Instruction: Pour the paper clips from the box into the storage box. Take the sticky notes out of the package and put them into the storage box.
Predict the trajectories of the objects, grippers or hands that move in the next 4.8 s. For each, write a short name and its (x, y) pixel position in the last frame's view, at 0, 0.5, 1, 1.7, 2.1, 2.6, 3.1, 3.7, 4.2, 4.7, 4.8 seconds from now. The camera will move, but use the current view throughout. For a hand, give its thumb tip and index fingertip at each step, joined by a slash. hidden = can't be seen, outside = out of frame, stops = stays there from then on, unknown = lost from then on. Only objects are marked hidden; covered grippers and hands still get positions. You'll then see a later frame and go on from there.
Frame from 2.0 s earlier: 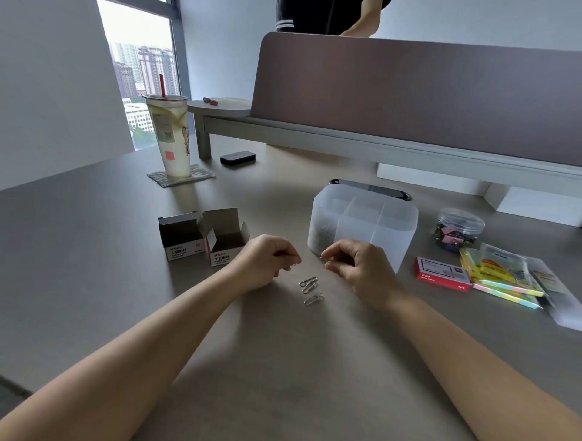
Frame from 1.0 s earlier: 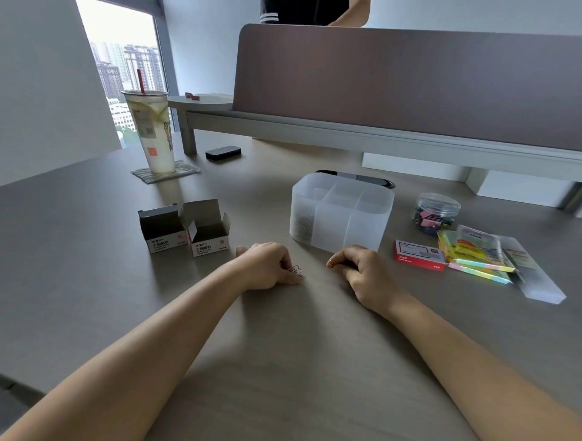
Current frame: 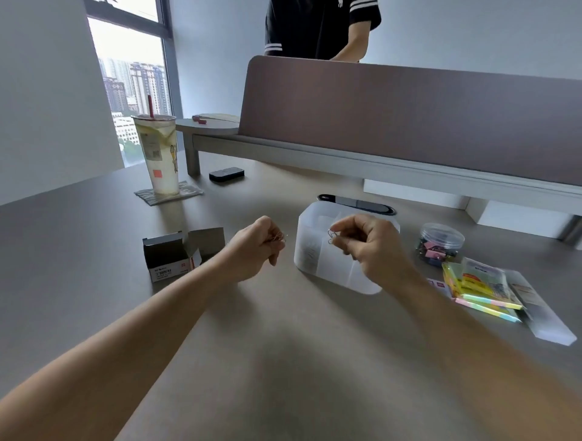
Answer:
bunch of silver paper clips: (280, 238) (283, 200) (316, 212) hidden hidden hidden hidden hidden hidden hidden hidden
small pinch of silver paper clips: (331, 237) (308, 220) (317, 234) hidden hidden hidden hidden hidden hidden hidden hidden
small yellow and clear sticky tab wrapper: (483, 278) (483, 278) (483, 278) (483, 278) (483, 278) (479, 282) (434, 282) (368, 306) (364, 304) stops
left hand: (278, 241)/(278, 242) (284, 201)/(282, 204) (311, 210)/(312, 215) (322, 232)/(323, 217) (313, 261)/(302, 205) (337, 319)/(319, 278) (366, 304)/(352, 263) (358, 291)/(367, 290) (353, 284)/(359, 288) stops
right hand: (329, 237)/(329, 234) (312, 219)/(308, 216) (345, 222)/(342, 218) (359, 229)/(356, 212) (396, 257)/(403, 229) (475, 304)/(474, 281) (460, 288)/(457, 273) (400, 293)/(390, 277) (398, 297)/(388, 297) (384, 297)/(396, 305) (385, 301)/(397, 305)

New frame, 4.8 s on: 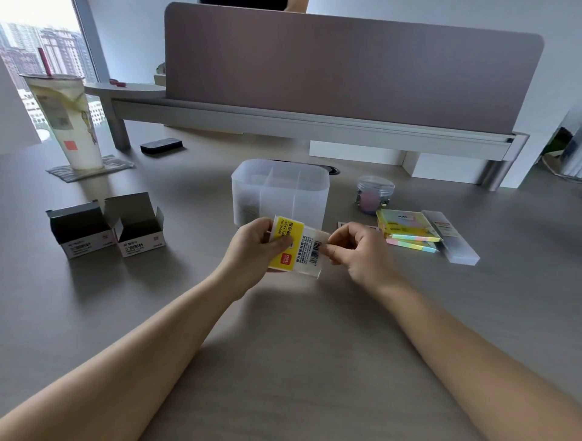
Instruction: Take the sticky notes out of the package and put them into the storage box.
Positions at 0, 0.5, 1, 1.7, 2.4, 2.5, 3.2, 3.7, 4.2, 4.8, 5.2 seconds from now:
small yellow and clear sticky tab wrapper: (296, 246) (290, 240) (292, 239) (257, 233) (236, 244) (232, 245) (250, 245) (250, 245) (210, 249) (187, 249) (187, 249)
card of multicolored sticky tabs: hidden hidden (313, 239) (316, 237) (339, 188) (334, 168) (319, 164) (305, 194) stops
red and white staple box sleeve: (346, 225) (346, 225) (346, 225) (346, 225) (346, 225) (346, 225) (346, 225) (346, 225) (352, 234) (338, 255) (306, 262)
open paper clip box with tall lid: (136, 225) (136, 225) (136, 225) (136, 225) (136, 225) (136, 225) (136, 225) (136, 225) (122, 229) stops
left hand: (290, 234)/(290, 232) (278, 227)/(282, 225) (280, 230)/(285, 219) (247, 221)/(250, 217) (224, 230)/(220, 208) (219, 233)/(216, 211) (268, 209)/(254, 166) (267, 240)/(241, 170) (232, 255)/(206, 234) (281, 265)/(267, 220) (297, 280)/(293, 249)
right hand: (318, 245)/(327, 245) (332, 241)/(333, 237) (314, 240)/(311, 234) (335, 229)/(335, 231) (354, 187)/(363, 159) (353, 161)/(355, 141) (323, 148)/(325, 137) (310, 182)/(308, 169) (344, 250)/(356, 227) (333, 265)/(337, 243) (300, 273)/(313, 242)

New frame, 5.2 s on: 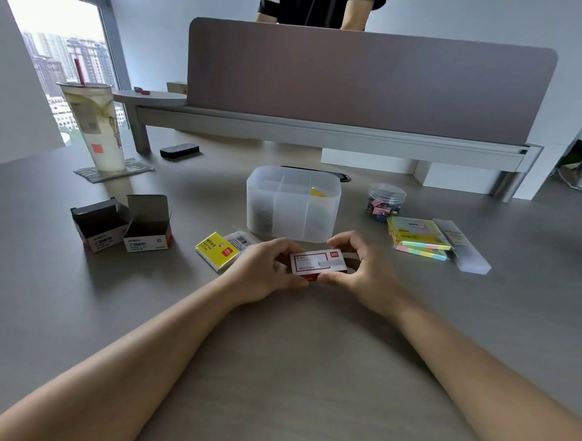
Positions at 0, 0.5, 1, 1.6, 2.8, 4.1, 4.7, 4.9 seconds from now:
red and white staple box sleeve: (318, 264) (311, 250) (310, 254) (317, 261) (344, 271) stops
gray cardboard staple tray: hidden hidden hidden (286, 256) (289, 238) (283, 177) stops
bunch of staple strips: hidden hidden hidden hidden (294, 239) (286, 183) stops
left hand: (309, 282)/(306, 251) (305, 266)/(299, 234) (294, 270)/(296, 240) (293, 276)/(295, 246) (274, 253)/(276, 225) (279, 179)/(278, 156) (284, 180)/(290, 152) (284, 181)/(290, 153)
right hand: (313, 275)/(326, 245) (312, 261)/(330, 230) (316, 268)/(320, 230) (322, 274)/(321, 243) (313, 231)/(317, 220) (300, 186)/(289, 174) (298, 189)/(293, 181) (299, 184)/(293, 181)

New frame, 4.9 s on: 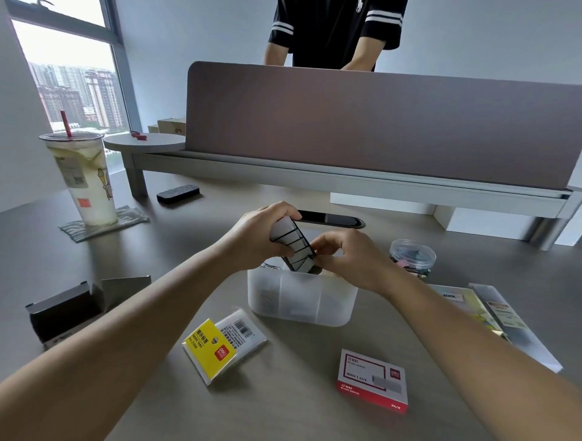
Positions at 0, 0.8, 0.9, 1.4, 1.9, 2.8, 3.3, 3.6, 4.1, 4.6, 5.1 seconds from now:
small yellow and clear sticky tab wrapper: (224, 345) (224, 345) (224, 345) (224, 345) (224, 345) (224, 345) (224, 345) (224, 345) (224, 345) (160, 309) (168, 307)
red and white staple box sleeve: (372, 380) (372, 380) (372, 380) (372, 380) (372, 380) (372, 380) (372, 380) (372, 380) (279, 373) (199, 320) (199, 316)
gray cardboard staple tray: (295, 245) (296, 246) (295, 245) (297, 244) (297, 241) (298, 237) (289, 239) (269, 286) (122, 378) (129, 339) (116, 357)
bunch of staple strips: (296, 248) (298, 250) (298, 251) (300, 254) (300, 252) (297, 302) stops
open paper clip box with tall lid: (123, 290) (123, 290) (123, 290) (123, 290) (123, 290) (123, 290) (123, 290) (123, 290) (123, 290) (112, 295) (105, 308)
open paper clip box with dark interior: (65, 315) (65, 315) (65, 315) (65, 315) (65, 315) (65, 315) (65, 315) (65, 315) (65, 315) (55, 315) (53, 318)
left hand: (292, 249)/(298, 215) (293, 255)/(303, 212) (291, 251)/(303, 212) (290, 246)/(303, 208) (285, 236)/(305, 204) (287, 234)/(308, 195) (283, 250)/(281, 213) (267, 297)/(252, 270) (163, 374)/(130, 360) (130, 352)/(98, 327) (268, 386)/(254, 322)
right hand: (309, 255)/(302, 249) (308, 253)/(304, 250) (306, 254)/(303, 251) (306, 246)/(303, 246) (310, 246)/(306, 243) (315, 235)/(305, 233) (311, 228)/(307, 224) (345, 313)/(347, 294) (276, 396)/(272, 355) (180, 359)/(192, 302) (333, 381)/(334, 336)

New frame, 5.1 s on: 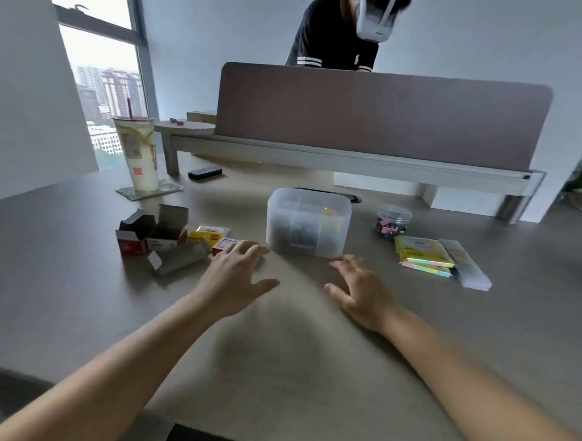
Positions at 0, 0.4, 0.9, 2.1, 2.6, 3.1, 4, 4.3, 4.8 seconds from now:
large yellow and clear sticky note package: (423, 251) (415, 252) (398, 239) (305, 252) (309, 252) (300, 237) (283, 176) (272, 176) (264, 178)
white-backed sticky note strips: hidden hidden hidden hidden hidden hidden (312, 170) (313, 169) (314, 188)
left hand: (279, 277)/(270, 242) (349, 298)/(340, 265) (346, 292)/(337, 256) (298, 235)/(303, 237) (305, 238)/(299, 241) (291, 223)/(297, 218) (274, 161)/(276, 162) (264, 162)/(265, 163) (257, 165)/(256, 165)
right hand: (323, 281)/(326, 258) (406, 265)/(413, 243) (417, 243)/(415, 232) (341, 239)/(341, 240) (331, 246)/(341, 240) (333, 227)/(327, 229) (313, 166)/(313, 171) (326, 163)/(322, 166) (316, 168)/(318, 174)

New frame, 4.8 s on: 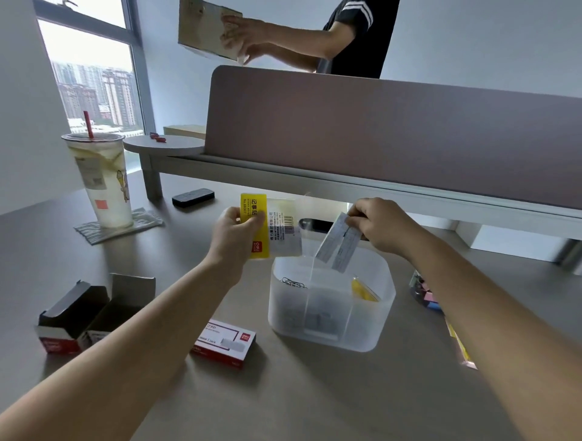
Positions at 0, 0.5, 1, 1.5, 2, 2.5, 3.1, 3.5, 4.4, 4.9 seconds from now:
large yellow and clear sticky note package: (270, 226) (280, 227) (290, 220) (293, 216) (284, 211) (267, 219) (271, 223) (251, 277) (227, 373) (214, 373)
white-backed sticky note strips: (339, 242) (329, 259) (335, 260) (335, 260) (335, 260) hidden hidden hidden hidden hidden
lavender-backed sticky note strips: hidden hidden hidden (322, 221) (322, 214) (340, 240) (333, 260) (339, 267) stops
left hand: (261, 210)/(260, 209) (272, 212)/(271, 212) (287, 205)/(281, 205) (284, 202)/(285, 200) (275, 201)/(276, 197) (258, 205)/(257, 203) (262, 212)/(261, 208) (246, 253)/(239, 248) (292, 419)/(273, 350) (359, 428)/(342, 336)
right hand: (344, 215)/(346, 223) (321, 248)/(327, 244) (323, 221)/(319, 218) (314, 222)/(315, 221) (323, 211)/(325, 217) (349, 213)/(349, 224) (324, 253)/(330, 240) (361, 286)/(362, 253) (400, 417)/(399, 376) (442, 391)/(446, 345)

